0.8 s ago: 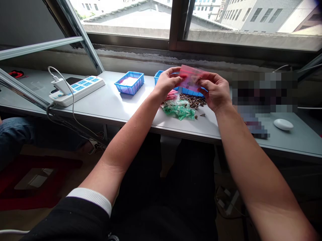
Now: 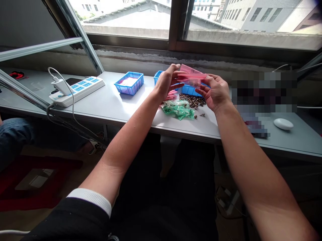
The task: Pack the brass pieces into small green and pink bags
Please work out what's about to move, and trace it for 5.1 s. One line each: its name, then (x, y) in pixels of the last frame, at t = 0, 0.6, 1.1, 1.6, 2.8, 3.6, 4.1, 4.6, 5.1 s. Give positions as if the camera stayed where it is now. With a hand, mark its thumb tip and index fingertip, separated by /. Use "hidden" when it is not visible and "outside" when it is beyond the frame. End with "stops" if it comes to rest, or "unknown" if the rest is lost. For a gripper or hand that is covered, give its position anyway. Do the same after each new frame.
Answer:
small pink plastic bag: (191, 76) (194, 74) (192, 77) (189, 77) (190, 80) (134, 60) (127, 78) stops
small brass piece: hidden hidden hidden hidden hidden hidden hidden (183, 96) (192, 86)
left hand: (184, 66)/(184, 76) (183, 80)/(183, 72) (184, 70)/(182, 69) (180, 80)/(179, 65) (192, 73)/(188, 78) (132, 53)/(131, 50) (128, 74)/(126, 73) (163, 55)/(158, 54) (186, 85)/(188, 85)
right hand: (202, 72)/(207, 76) (194, 77)/(203, 78) (195, 79)/(200, 81) (193, 80)/(203, 74) (190, 79)/(196, 80) (194, 79)/(195, 84) (195, 82)/(194, 86) (188, 101)/(182, 100) (192, 88)/(193, 86)

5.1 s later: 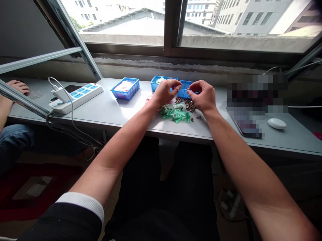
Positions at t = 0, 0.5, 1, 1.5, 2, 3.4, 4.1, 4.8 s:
left hand: (181, 89)/(183, 89) (190, 89)/(185, 90) (183, 94)/(184, 89) (190, 91)/(185, 91) (183, 95)/(185, 86) (181, 94)/(184, 90) (188, 92)/(186, 92) (181, 91)/(185, 85)

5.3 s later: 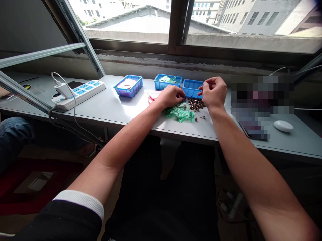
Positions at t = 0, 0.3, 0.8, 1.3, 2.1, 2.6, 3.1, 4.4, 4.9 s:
small brass piece: (185, 99) (185, 93) (186, 89) stops
left hand: (179, 101)/(186, 98) (179, 97)/(187, 95) (190, 91)/(188, 85) (194, 88)/(191, 89) (188, 93)/(190, 88) (190, 89)/(189, 86) (188, 92)/(189, 87) (194, 89)/(189, 90) (185, 93)/(188, 89)
right hand: (201, 79)/(204, 84) (195, 84)/(197, 86) (186, 94)/(184, 88) (191, 92)/(191, 90) (185, 87)/(191, 90) (187, 91)/(189, 88) (188, 92)/(189, 90) stops

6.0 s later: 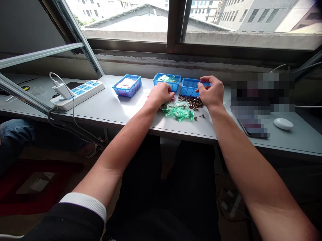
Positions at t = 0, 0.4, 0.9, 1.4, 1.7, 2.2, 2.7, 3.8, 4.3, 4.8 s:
small pink plastic bag: hidden hidden (167, 95) (178, 88) (186, 81) (185, 78) (187, 78) (187, 80) (188, 79) (159, 64)
left hand: (172, 94)/(172, 94) (174, 91)/(170, 92) (167, 86)/(171, 84) (182, 67)/(182, 72) (181, 78)/(179, 75) (180, 79)/(178, 78) (176, 79)/(179, 77) (180, 79)/(181, 75) (178, 81)/(181, 78) (164, 62)/(160, 66)
right hand: (196, 82)/(198, 80) (195, 85)/(196, 83) (193, 86)/(195, 85) (183, 89)/(186, 82) (192, 79)/(193, 79) (183, 88)/(190, 84) (190, 84)/(193, 82) (192, 81)/(198, 76) (193, 86)/(194, 81) (201, 86)/(197, 82)

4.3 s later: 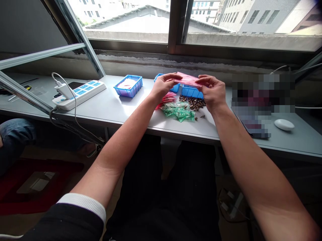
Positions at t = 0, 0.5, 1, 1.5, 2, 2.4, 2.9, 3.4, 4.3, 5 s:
small pink plastic bag: (189, 80) (160, 65) (132, 82) (133, 83) (135, 84) stops
blue plastic tray: (129, 87) (129, 87) (129, 87) (131, 88) (138, 89) stops
small brass piece: hidden hidden hidden hidden hidden hidden (185, 97) (186, 93) (188, 92) (188, 90)
left hand: (180, 82)/(182, 79) (165, 63)/(162, 66) (124, 84)/(127, 84) (142, 86)/(137, 83) (154, 87)/(149, 81) (185, 93)/(189, 92) (177, 92)/(184, 92) (180, 93)/(186, 92) (187, 88)/(188, 93) (182, 91)/(190, 81)
right hand: (194, 87)/(195, 82) (202, 87)/(198, 83) (201, 88)/(196, 85) (199, 89)/(195, 86) (198, 90)/(193, 88) (199, 87)/(194, 86) (190, 98)/(184, 97) (189, 95)/(184, 93) (188, 92)/(188, 91) (187, 92)/(186, 89)

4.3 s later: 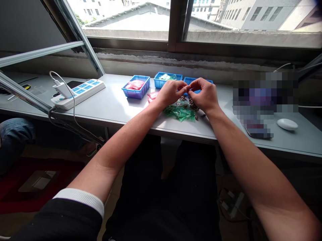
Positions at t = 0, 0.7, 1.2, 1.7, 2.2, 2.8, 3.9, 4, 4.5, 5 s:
small brass piece: hidden hidden hidden hidden hidden hidden (190, 96) (190, 96) (187, 89) (186, 87)
left hand: (188, 87)/(188, 92) (182, 90)/(191, 79) (189, 87)/(188, 91) (183, 90)/(189, 88) (182, 90)/(189, 78) (179, 87)/(183, 83) (182, 96)/(185, 96) (182, 96)/(185, 96) (183, 92)/(189, 91) (183, 88)/(188, 84)
right hand: (189, 91)/(188, 90) (188, 91)/(187, 88) (190, 90)/(188, 88) (190, 90)/(189, 88) (189, 91)/(187, 89) (199, 83)/(203, 79) (192, 95)/(189, 94) (192, 95)/(188, 94) (189, 90)/(185, 88) (188, 91)/(185, 88)

